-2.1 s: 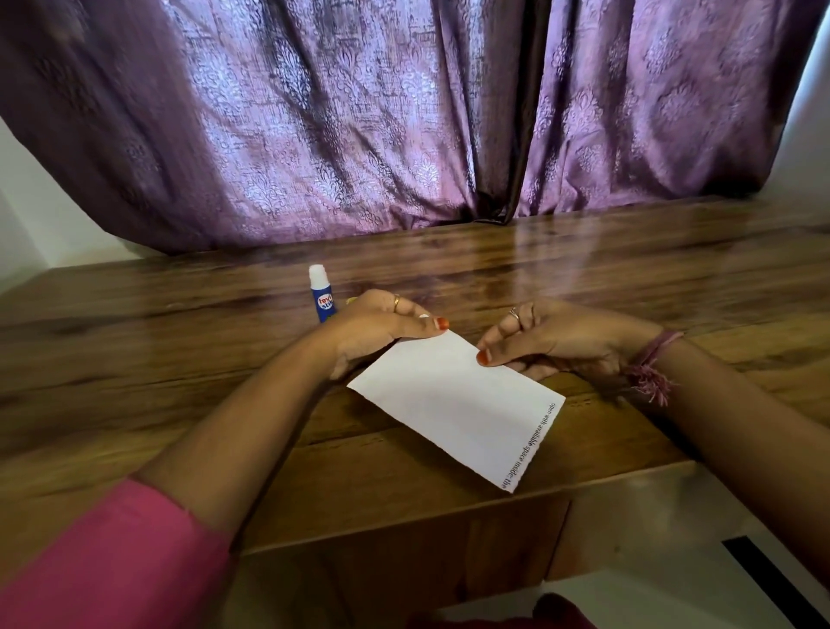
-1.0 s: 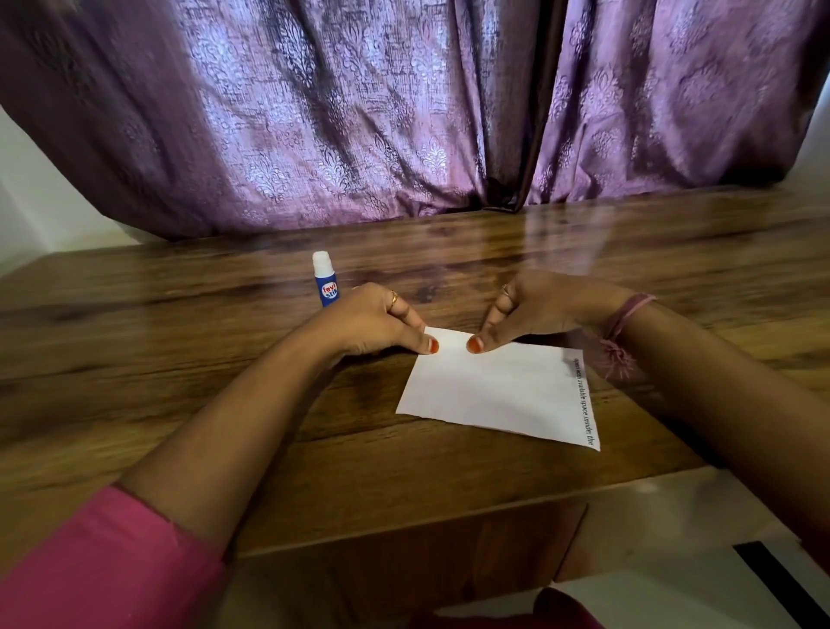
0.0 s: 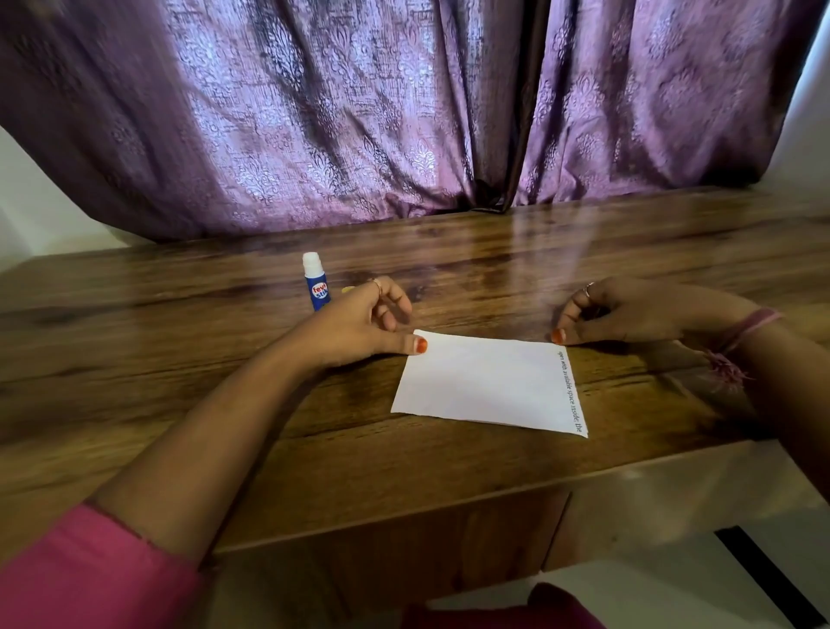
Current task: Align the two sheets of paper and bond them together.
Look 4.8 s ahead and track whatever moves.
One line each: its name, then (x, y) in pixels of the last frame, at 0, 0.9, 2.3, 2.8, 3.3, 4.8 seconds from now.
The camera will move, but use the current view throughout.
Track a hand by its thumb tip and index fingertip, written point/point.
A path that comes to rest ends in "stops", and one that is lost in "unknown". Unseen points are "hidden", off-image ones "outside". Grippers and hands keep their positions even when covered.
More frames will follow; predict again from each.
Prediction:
left hand: (427, 344)/(412, 315) (423, 372)/(436, 332) (437, 382)/(388, 360) (453, 311)/(481, 287) (469, 319)/(487, 308) (467, 323)/(440, 312)
right hand: (552, 341)/(556, 344) (450, 376)/(449, 348) (566, 354)/(534, 318) (540, 319)/(504, 302) (534, 317)/(533, 331) (582, 332)/(540, 311)

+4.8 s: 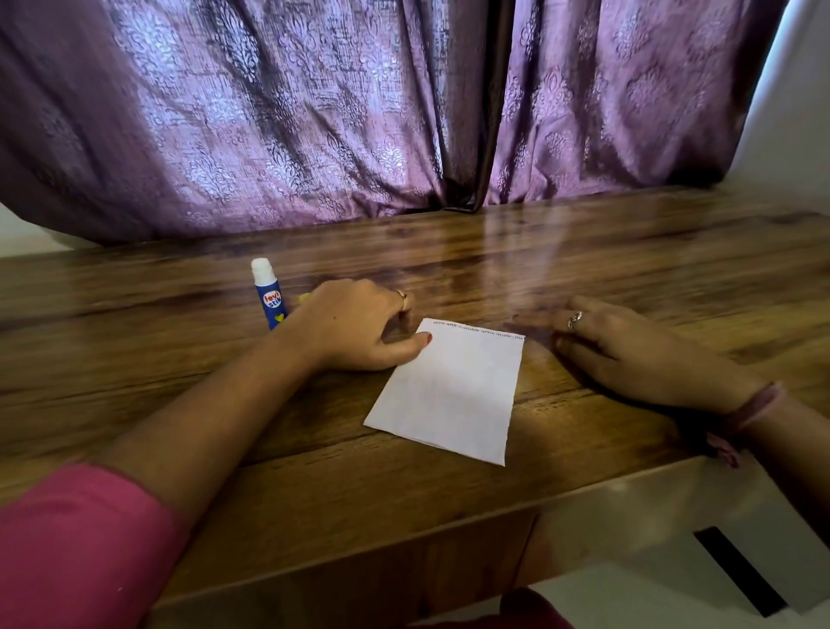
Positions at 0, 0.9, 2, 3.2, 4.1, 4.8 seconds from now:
white paper sheets (stacked together): (454, 386) (440, 386) (431, 384) (474, 400) (478, 400) (472, 379)
left hand: (431, 332)/(404, 320) (500, 344)/(504, 317) (437, 332)/(434, 325) (491, 360)/(532, 356) (492, 359)/(543, 355) (378, 330)/(398, 297)
right hand: (550, 339)/(507, 318) (536, 390)/(493, 366) (544, 392)/(498, 398) (572, 402)/(542, 390) (598, 492)/(549, 481) (544, 381)/(523, 357)

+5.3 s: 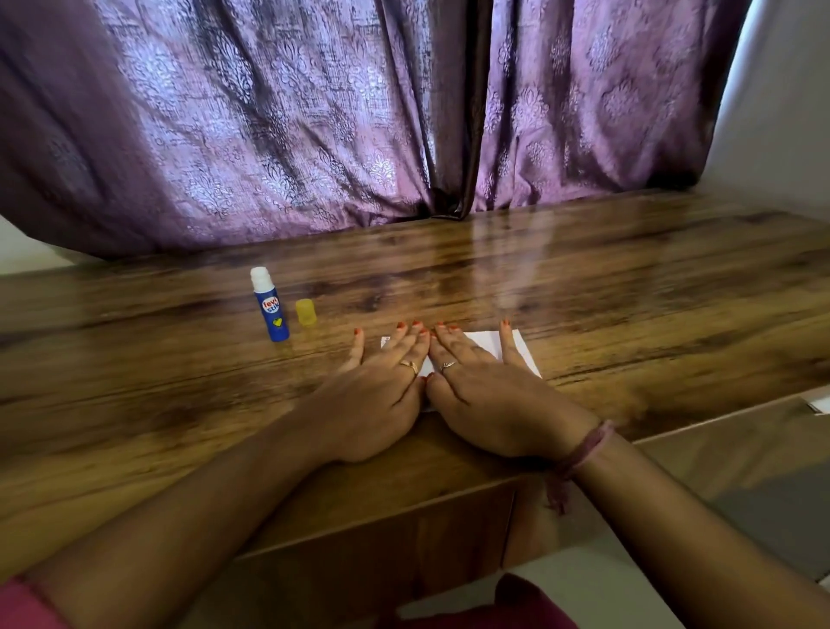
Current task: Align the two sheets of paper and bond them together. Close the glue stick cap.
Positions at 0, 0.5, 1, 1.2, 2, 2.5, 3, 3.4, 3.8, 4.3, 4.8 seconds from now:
white paper sheets (stacked together): (477, 344) (442, 369) (457, 369) (457, 369) (450, 341) (450, 322) (449, 357) stops
blue glue stick: (270, 305) (270, 305) (270, 305) (270, 305) (270, 305) (270, 305) (270, 305) (272, 305) (301, 275) (383, 249) (401, 262)
left hand: (424, 377)/(432, 325) (433, 381)/(421, 328) (431, 388)/(388, 328) (422, 389)/(384, 326) (373, 350)/(389, 334) (344, 341)/(364, 349) (289, 356)/(240, 341) (289, 317)/(250, 295) (306, 281)/(307, 276) (385, 252)/(389, 251) (398, 268)/(428, 253)
right hand: (426, 374)/(425, 328) (453, 373)/(466, 325) (490, 366)/(505, 322) (494, 363)/(508, 317) (499, 367)/(447, 360) (447, 358)/(431, 322) (479, 309)/(464, 300) (468, 318)/(454, 317) (467, 316)/(454, 319) (424, 263)/(402, 294) (412, 293)/(388, 310)

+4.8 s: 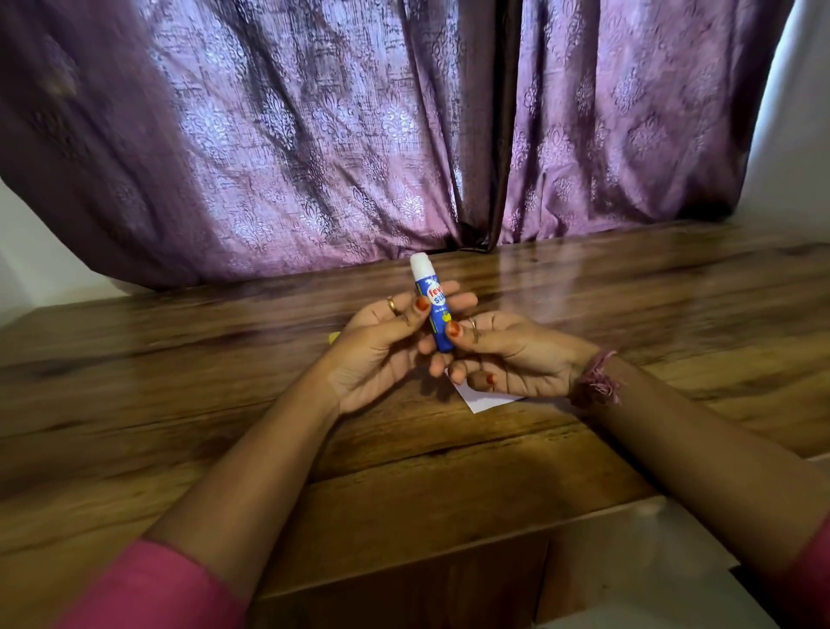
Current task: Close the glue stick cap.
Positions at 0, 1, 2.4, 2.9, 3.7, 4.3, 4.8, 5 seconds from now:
left hand: (431, 307)/(459, 293) (457, 297)/(438, 288) (450, 300)/(433, 284) (427, 297)/(456, 283) (442, 302)/(437, 289) (425, 301)/(449, 282) (428, 300)/(444, 289) (429, 298)/(442, 289)
right hand: (444, 332)/(421, 348) (430, 345)/(419, 353) (427, 351)/(422, 351) (438, 341)/(418, 349) (424, 349)/(422, 345) (431, 340)/(422, 345) (425, 346)/(423, 349) (425, 343)/(423, 346)

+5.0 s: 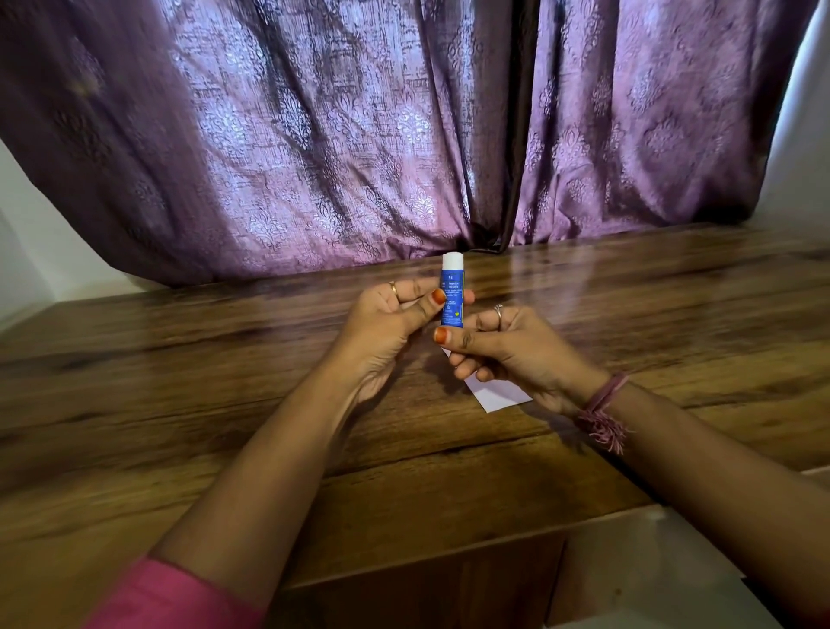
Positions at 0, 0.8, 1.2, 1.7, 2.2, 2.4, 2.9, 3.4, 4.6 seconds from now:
blue glue stick: (453, 296) (445, 318) (445, 314) (430, 322) (429, 318) (431, 324) (437, 303) (432, 309) (416, 327)
yellow glue stick cap: (349, 342) (349, 342) (347, 323) (406, 285) (412, 287) (417, 294) (428, 276) (426, 273) (416, 304)
left hand: (445, 295)/(457, 287) (329, 305)/(323, 299) (363, 329)/(359, 317) (402, 284)/(403, 274) (417, 299)/(419, 280) (420, 306)/(423, 283) (450, 315)/(432, 262) (427, 316)/(424, 289) (429, 359)/(410, 324)
right hand: (441, 340)/(438, 344) (441, 357)/(428, 353) (437, 352)/(429, 360) (426, 358)/(430, 378) (430, 344)/(452, 378) (427, 351)/(466, 383) (431, 341)/(457, 367) (435, 355)/(439, 351) (473, 323)/(472, 334)

